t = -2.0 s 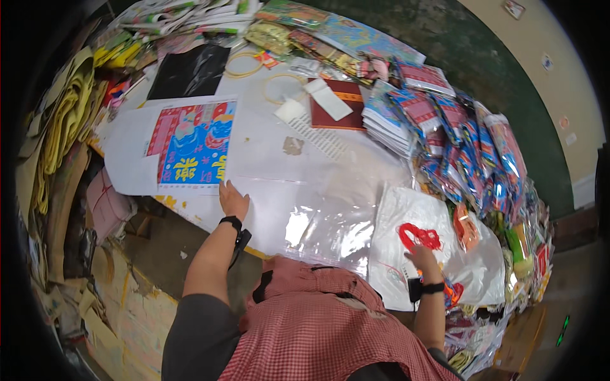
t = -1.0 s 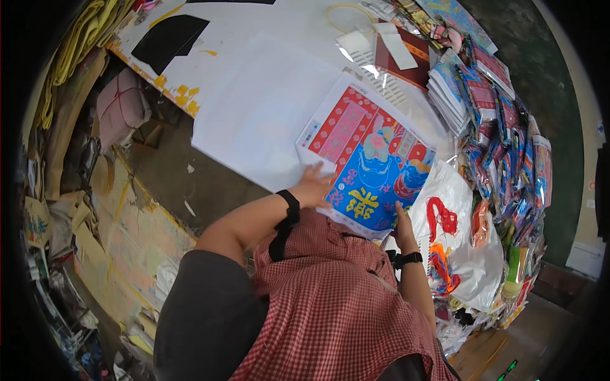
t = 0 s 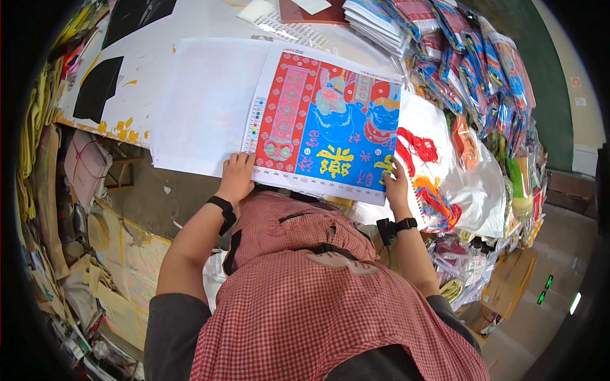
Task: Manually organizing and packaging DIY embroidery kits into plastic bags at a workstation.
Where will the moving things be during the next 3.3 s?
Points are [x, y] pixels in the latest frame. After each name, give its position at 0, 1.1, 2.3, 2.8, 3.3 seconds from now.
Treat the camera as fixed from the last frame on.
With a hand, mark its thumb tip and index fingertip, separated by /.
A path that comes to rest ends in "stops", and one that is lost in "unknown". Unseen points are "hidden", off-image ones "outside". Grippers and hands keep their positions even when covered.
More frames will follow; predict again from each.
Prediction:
colorful printed embroidery canvas: [276, 119] [293, 128] [296, 137] [292, 145] [302, 137]
thread card with multicolored floss: [429, 190] [429, 190] [429, 190] [430, 191] [459, 197]
left hand: [249, 180]/[254, 156] [236, 180]/[239, 172] [284, 165]/[289, 142] [216, 158]/[209, 138] [287, 184]/[299, 159]
right hand: [386, 175]/[393, 159] [395, 176]/[393, 170] [357, 176]/[366, 159] [401, 203]/[405, 187] [469, 222]/[470, 222]

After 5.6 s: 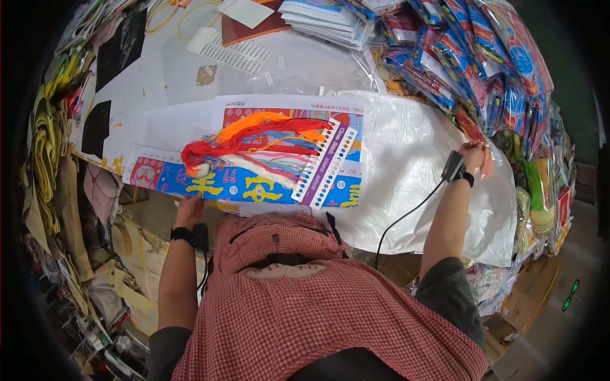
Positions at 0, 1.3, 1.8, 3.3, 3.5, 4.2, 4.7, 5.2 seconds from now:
colorful printed embroidery canvas: [243, 171] [228, 178] [234, 156] [250, 152] [251, 151] [175, 145] [284, 183] [303, 202]
packet of orange thread: [475, 141] [269, 148] hidden hidden hidden hidden hidden hidden
clear plastic bag: hidden hidden hidden hidden hidden [235, 165] [235, 165] [255, 148]
left hand: [200, 193]/[199, 189] [222, 194]/[227, 190] [203, 191]/[205, 185] [237, 219]/[232, 188] unknown
right hand: [480, 142]/[476, 141] [295, 192]/[298, 182] [285, 199]/[263, 187] [290, 180]/[302, 181] [290, 181]/[304, 178] [194, 214]/[187, 186] [326, 170]/[337, 154] [339, 205]/[349, 199]

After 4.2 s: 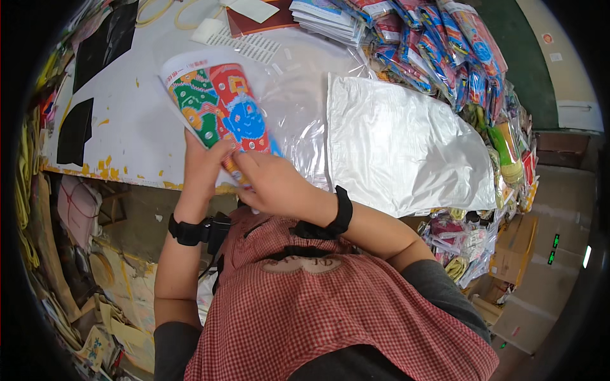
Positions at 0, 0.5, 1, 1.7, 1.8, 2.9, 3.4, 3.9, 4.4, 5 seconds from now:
colorful printed embroidery canvas: [221, 112] [311, 158] [319, 181] [316, 180] [317, 181] [313, 180] [297, 185] [286, 186] stops
clear plastic bag: [295, 129] [295, 129] [276, 129] [274, 119] [274, 120] [276, 116] [286, 110] [283, 106] [274, 101] [275, 101]
left hand: [228, 140]/[209, 112] [269, 155]/[274, 138] [223, 116]/[222, 103] [217, 118]/[218, 115] [217, 119]/[217, 115] [233, 126]/[231, 124] [257, 130]/[257, 118] [270, 147]/[272, 133] [262, 143]/[263, 132] [267, 137]/[265, 130]
right hand: [242, 188]/[236, 156] [349, 141]/[353, 129] [354, 177]/[359, 172] [353, 176]/[357, 172] [353, 176]/[356, 171] [348, 176]/[350, 170] [326, 170]/[326, 163] [300, 158]/[308, 156] [307, 145]/[321, 138] [303, 146]/[312, 143]

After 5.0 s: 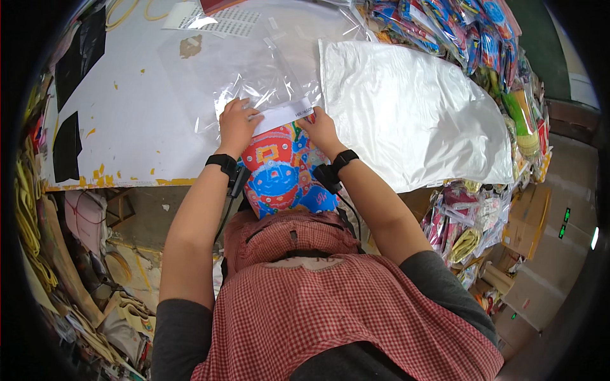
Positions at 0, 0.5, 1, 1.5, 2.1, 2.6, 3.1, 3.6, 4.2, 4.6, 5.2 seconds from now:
colorful printed embroidery canvas: [284, 164] [277, 163] [278, 164] [280, 164] [281, 164] [282, 166] [280, 167] [280, 166] [287, 163] [291, 162] [296, 156]
clear plastic bag: [255, 78] [264, 79] [255, 79] [257, 77] [258, 77] [257, 79] [256, 81] [259, 80] [268, 98] [278, 90] [281, 85]
left hand: [258, 116]/[255, 109] [210, 95]/[215, 99] [204, 140]/[202, 144] [224, 151]/[221, 156] [207, 121]/[216, 127] [191, 126]/[195, 137] [174, 127]/[180, 134] [161, 143]/[161, 144] [162, 222]/[156, 215] [224, 157]/[207, 144] [269, 136]/[274, 129]
right hand: [299, 121]/[309, 115] [302, 122]/[312, 117] [303, 123]/[313, 115] [304, 122]/[315, 117] [308, 123]/[319, 119] [308, 124]/[318, 120] [306, 124]/[315, 119] [306, 124]/[317, 121] [315, 126]/[326, 123] [322, 125]/[335, 132] [337, 119]/[344, 129]

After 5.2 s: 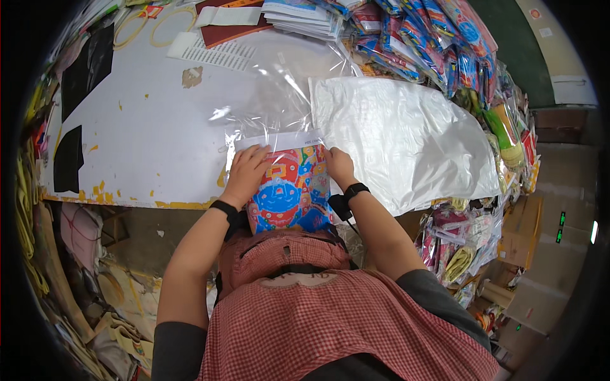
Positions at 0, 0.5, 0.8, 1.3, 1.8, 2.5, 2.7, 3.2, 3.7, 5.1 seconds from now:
colorful printed embroidery canvas: [286, 186] [280, 178] [280, 175] [267, 147] [261, 113] [257, 112] [257, 113] [255, 119] [249, 144] hidden
clear plastic bag: [272, 119] [273, 136] [275, 146] [267, 144] [265, 130] [260, 132] [261, 131] [258, 136] [251, 144] hidden
left hand: [261, 167]/[265, 160] [234, 179]/[232, 181] [244, 219]/[242, 219] [219, 200]/[220, 203] [235, 207]/[227, 206] [222, 198]/[230, 199] [215, 200]/[221, 202] [196, 194]/[194, 179] [190, 169]/[201, 184] [208, 192]/[211, 196]
right hand: [324, 150]/[330, 159] [328, 181]/[332, 183] [328, 210]/[332, 208] [328, 190]/[331, 190] [309, 177]/[315, 180] [234, 215]/[236, 206] [285, 224]/[290, 218] [347, 205]/[344, 198] [300, 149]/[303, 154] unknown

